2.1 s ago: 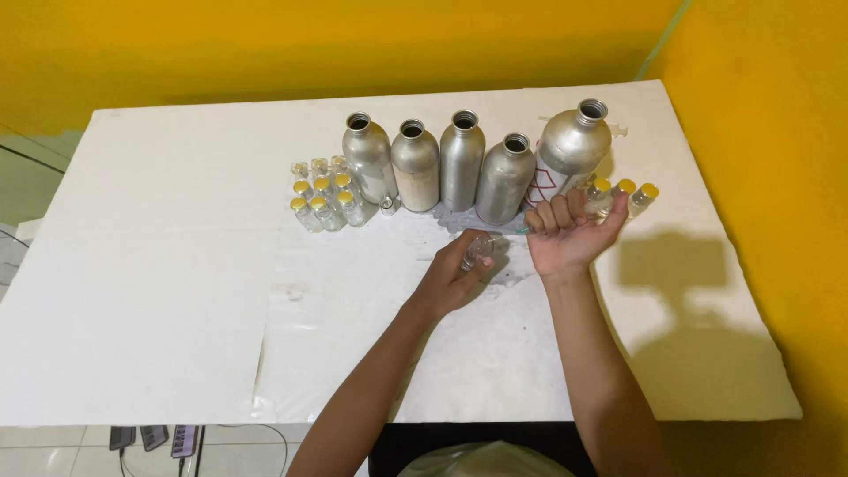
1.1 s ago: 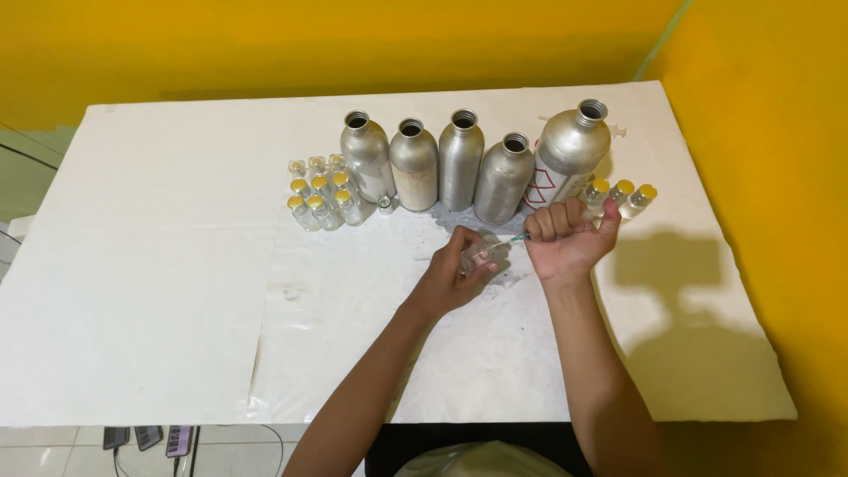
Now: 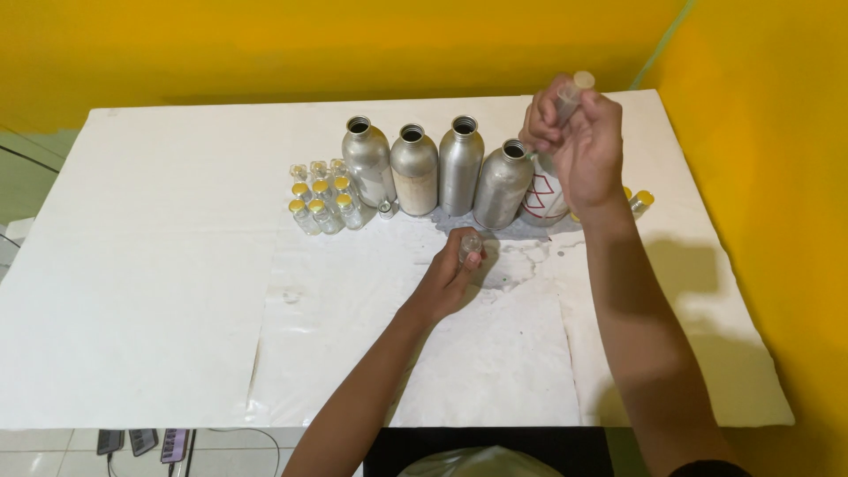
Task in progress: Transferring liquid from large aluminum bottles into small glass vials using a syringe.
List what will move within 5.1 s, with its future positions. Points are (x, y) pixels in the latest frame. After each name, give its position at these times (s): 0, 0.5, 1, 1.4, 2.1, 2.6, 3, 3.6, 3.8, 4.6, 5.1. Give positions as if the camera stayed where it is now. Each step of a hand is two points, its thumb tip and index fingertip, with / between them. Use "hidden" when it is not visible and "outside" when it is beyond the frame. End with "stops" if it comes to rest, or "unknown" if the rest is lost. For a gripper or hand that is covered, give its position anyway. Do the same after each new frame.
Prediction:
plastic syringe: (567, 101) (535, 97) (517, 106) (522, 104) (511, 118) (510, 114) (506, 106) (515, 105) (506, 110) (540, 103) (550, 194)
right hand: (590, 90)/(555, 122) (544, 88)/(524, 110) (519, 82)/(498, 93) (523, 78)/(496, 82) (507, 87)/(497, 99) (501, 80)/(487, 99) (503, 70)/(484, 82) (513, 77)/(500, 94) (505, 75)/(488, 91) (527, 98)/(515, 103) (612, 160)/(559, 201)

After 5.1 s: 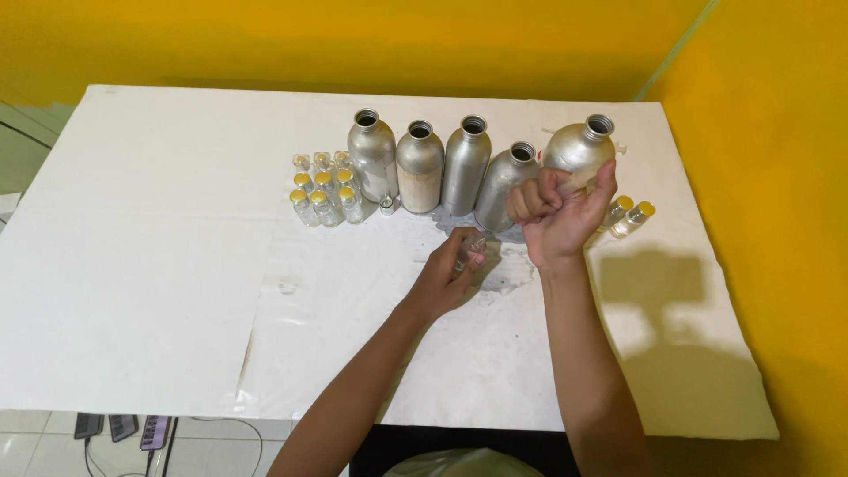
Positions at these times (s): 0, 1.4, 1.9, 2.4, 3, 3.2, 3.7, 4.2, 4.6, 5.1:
plastic syringe: (556, 199) (563, 210) (600, 155) (571, 94) (533, 114) (524, 117) (524, 120) (526, 109) stops
right hand: (622, 169)/(565, 206) (610, 194)/(569, 225) (652, 149)/(595, 170) (590, 85)/(558, 106) (536, 101)/(519, 94) (528, 88)/(506, 98) (529, 83)/(502, 89) (529, 73)/(509, 89) stops

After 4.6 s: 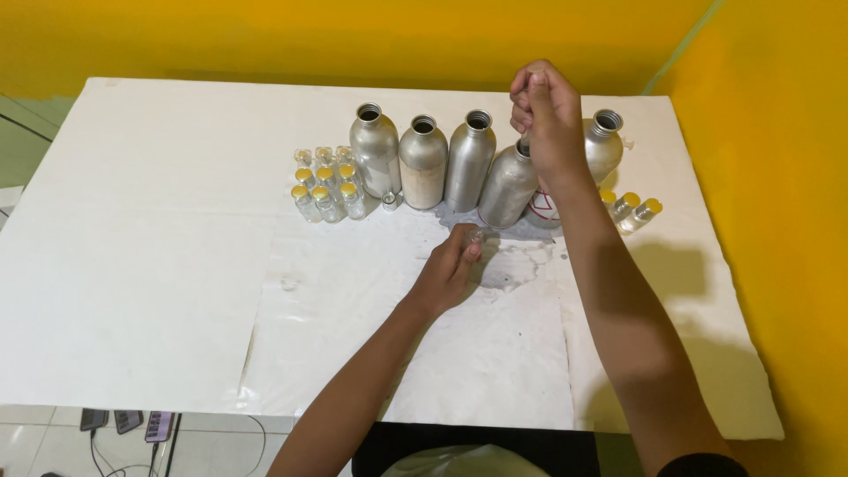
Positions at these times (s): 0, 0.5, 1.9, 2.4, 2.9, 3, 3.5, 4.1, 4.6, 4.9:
plastic syringe: (531, 111) (532, 109) (571, 198) (569, 206) (568, 211) (567, 211) (572, 213) (582, 223) (557, 260) (546, 252)
small glass vial: (474, 240) (475, 242) (476, 251) (478, 255) (476, 255) (476, 255) (477, 252) (483, 257) stops
left hand: (477, 245)/(484, 238) (480, 246)/(485, 237) (480, 250)/(488, 247) (497, 265)/(481, 244) (498, 266)/(479, 242) (497, 266)/(484, 248) (493, 259)/(491, 244) (498, 271)/(495, 245) stops
right hand: (532, 73)/(515, 90) (535, 71)/(514, 83) (632, 184)/(577, 215) (621, 190)/(572, 222) (619, 196)/(575, 226) (616, 196)/(574, 225) (621, 197)/(580, 224) (614, 223)/(570, 218) (562, 290)/(547, 271) (551, 280)/(531, 263)

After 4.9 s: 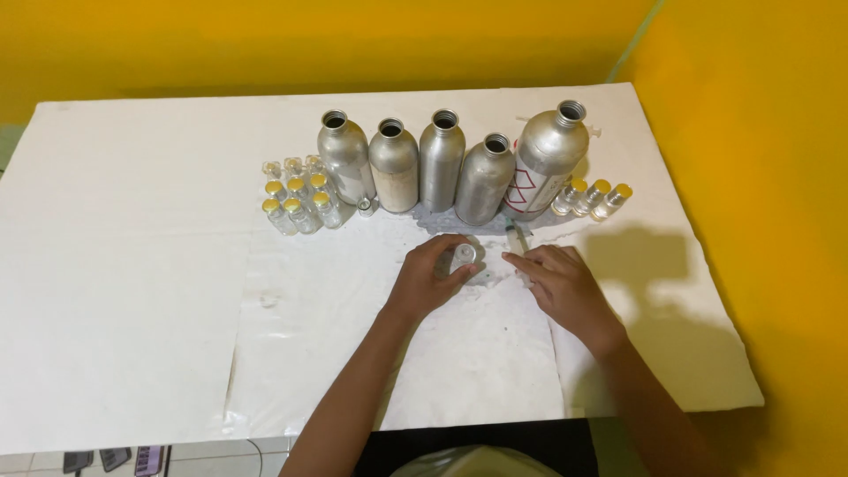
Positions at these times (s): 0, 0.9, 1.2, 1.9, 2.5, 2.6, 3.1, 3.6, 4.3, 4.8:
small glass vial: (462, 258) (458, 256) (457, 258) (460, 256) (460, 257) (459, 258) (454, 257) (455, 256) (464, 274) (476, 273)
gold vial cap: (366, 205) (363, 209) (371, 209) (426, 234) (454, 237) (463, 246) (459, 243) (460, 242) (453, 246) (421, 221)
left hand: (477, 271)/(470, 245) (375, 230)/(366, 206) (383, 222)/(353, 199) (427, 237)/(432, 221) (457, 256)/(466, 243) (453, 256)/(472, 237) (461, 263)/(466, 248) (446, 248)/(460, 246) (450, 247)/(425, 233) (413, 223)/(402, 215)
right hand: (527, 274)/(506, 258) (478, 222)/(464, 222) (458, 270)/(458, 236) (456, 267)/(458, 248) (453, 268)/(459, 252) (451, 267)/(459, 252) (453, 268)/(461, 255) (453, 265)/(460, 253) (455, 267)/(455, 278) (471, 260)/(466, 264)

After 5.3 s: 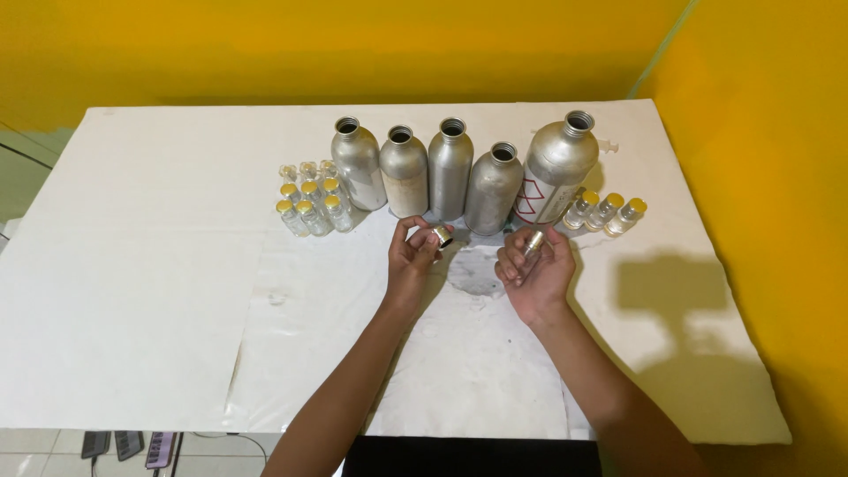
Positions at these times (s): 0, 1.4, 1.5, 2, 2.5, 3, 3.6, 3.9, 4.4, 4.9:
small glass vial: (526, 262) (551, 256) (553, 258) (512, 256) (485, 260) (490, 261) (517, 252) (697, 194) (663, 220) (649, 223)
gold vial cap: (443, 236) (456, 245) (457, 243) (457, 240) (465, 246) (474, 248) (498, 238) (730, 187) (672, 205) (665, 208)
left hand: (435, 234)/(425, 224) (456, 242)/(442, 229) (457, 241)/(441, 229) (457, 244)/(446, 228) (465, 247)/(461, 238) (473, 253)/(470, 250) (461, 246)/(455, 233) (457, 262)/(462, 263) (458, 259)/(465, 259) (464, 263)/(466, 256)
right hand: (554, 224)/(526, 244) (588, 214)/(551, 239) (589, 217)/(558, 242) (513, 233)/(494, 239) (467, 267)/(472, 242) (470, 264)/(474, 234) (490, 261)/(499, 230) (682, 185)/(714, 175) (651, 209)/(663, 198) (669, 207)/(692, 190)

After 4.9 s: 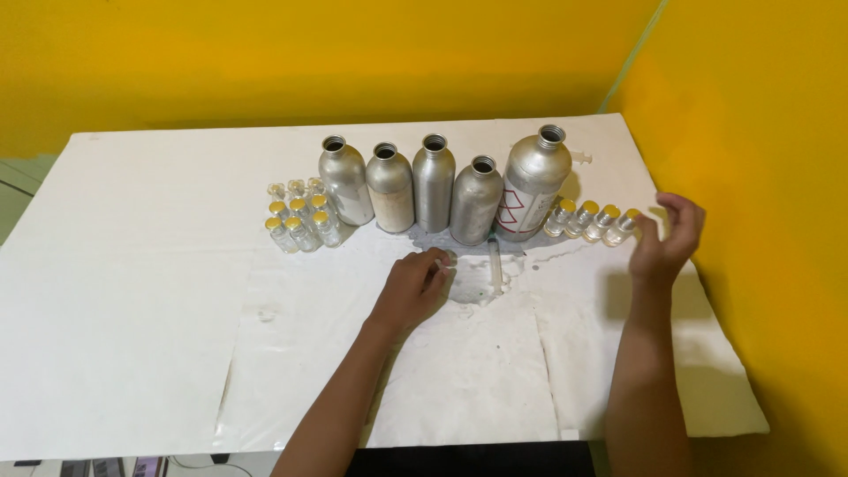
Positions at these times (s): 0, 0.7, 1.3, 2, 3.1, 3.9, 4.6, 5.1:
small glass vial: (327, 233) (327, 233) (335, 231) (469, 263) (487, 249) (485, 248) (485, 251) (457, 260)
gold vial cap: (321, 219) hidden hidden (443, 259) (370, 231) (374, 229) (371, 222) (372, 221)
left hand: (448, 273)/(450, 267) (350, 237)/(334, 203) (337, 235)/(337, 215) (449, 267)/(450, 250) (374, 235)/(368, 239) (377, 244)/(374, 225) (381, 243)/(375, 233) (452, 263)/(458, 243)
right hand: (639, 216)/(659, 200) (513, 241)/(510, 245) (507, 241)/(506, 243) (464, 263)/(455, 257) (472, 254)/(472, 236) (468, 254)/(471, 240) (468, 257)/(469, 244) (449, 274)/(465, 254)

